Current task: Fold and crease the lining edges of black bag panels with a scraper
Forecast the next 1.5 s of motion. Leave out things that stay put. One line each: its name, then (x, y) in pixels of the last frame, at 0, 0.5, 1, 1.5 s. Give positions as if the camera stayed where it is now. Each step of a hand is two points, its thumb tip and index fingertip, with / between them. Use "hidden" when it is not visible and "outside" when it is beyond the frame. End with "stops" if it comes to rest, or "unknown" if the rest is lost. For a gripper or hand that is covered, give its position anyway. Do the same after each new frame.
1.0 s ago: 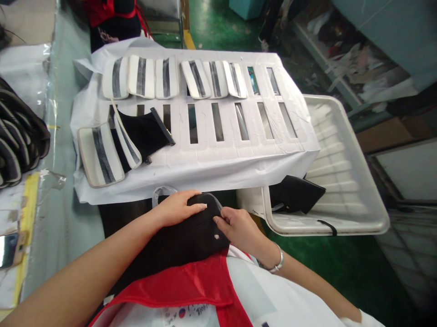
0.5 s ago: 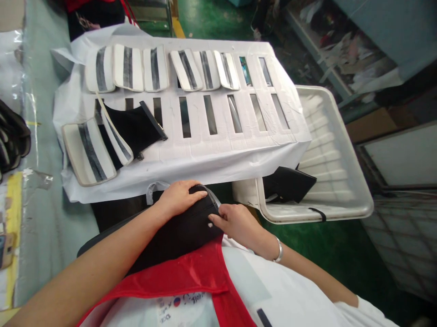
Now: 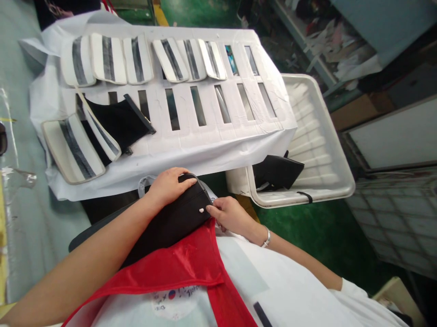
black handbag: (160, 223) (140, 219) (139, 225) (147, 230)
left hand: (194, 179)/(191, 174) (198, 211)/(205, 196) (198, 220)/(209, 206) (128, 217)/(128, 197)
right hand: (208, 208)/(216, 219) (207, 209)/(218, 221) (206, 209)/(217, 220) (170, 200)/(167, 180)

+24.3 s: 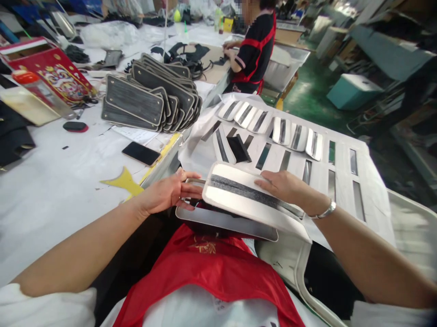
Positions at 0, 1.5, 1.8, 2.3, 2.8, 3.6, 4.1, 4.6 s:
white lining panel with grey stripe: (251, 196) (226, 204) (226, 204) (223, 208) (223, 210) (225, 204) (229, 208) (231, 208)
black bag with cream-edged base: (222, 221) (225, 209) (225, 209) (222, 211) (221, 213) (224, 206) (228, 210) (230, 209)
left hand: (189, 173)/(201, 180) (182, 200)/(182, 200) (183, 199)/(184, 191) (208, 233)/(212, 220) (206, 241)/(210, 222) (176, 188)/(172, 196) (182, 195)/(175, 201) (183, 193)/(178, 202)
right hand: (254, 183)/(262, 185) (217, 195)/(212, 186) (201, 206)/(198, 196) (208, 205)/(201, 196) (209, 202)/(202, 198) (191, 216)/(185, 196) stops

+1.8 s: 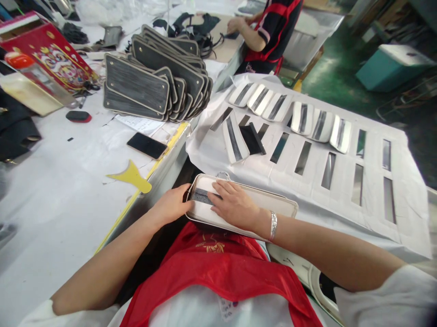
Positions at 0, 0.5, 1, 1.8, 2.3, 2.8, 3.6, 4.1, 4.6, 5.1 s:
left hand: (194, 199)/(194, 189) (221, 237)/(225, 222) (219, 245)/(223, 224) (186, 187)/(182, 195) (192, 194)/(185, 201) (193, 192)/(188, 202) (194, 189)/(194, 193) (198, 189)/(191, 195) (195, 186)/(195, 195) (195, 199)/(189, 200)
right hand: (213, 207)/(209, 195) (221, 206)/(213, 195) (223, 202)/(214, 198) (202, 217)/(195, 195) (205, 218)/(197, 196) (205, 218)/(198, 196) (205, 219)/(198, 196) (206, 219)/(199, 195) (205, 218)/(200, 190) (204, 219)/(197, 196)

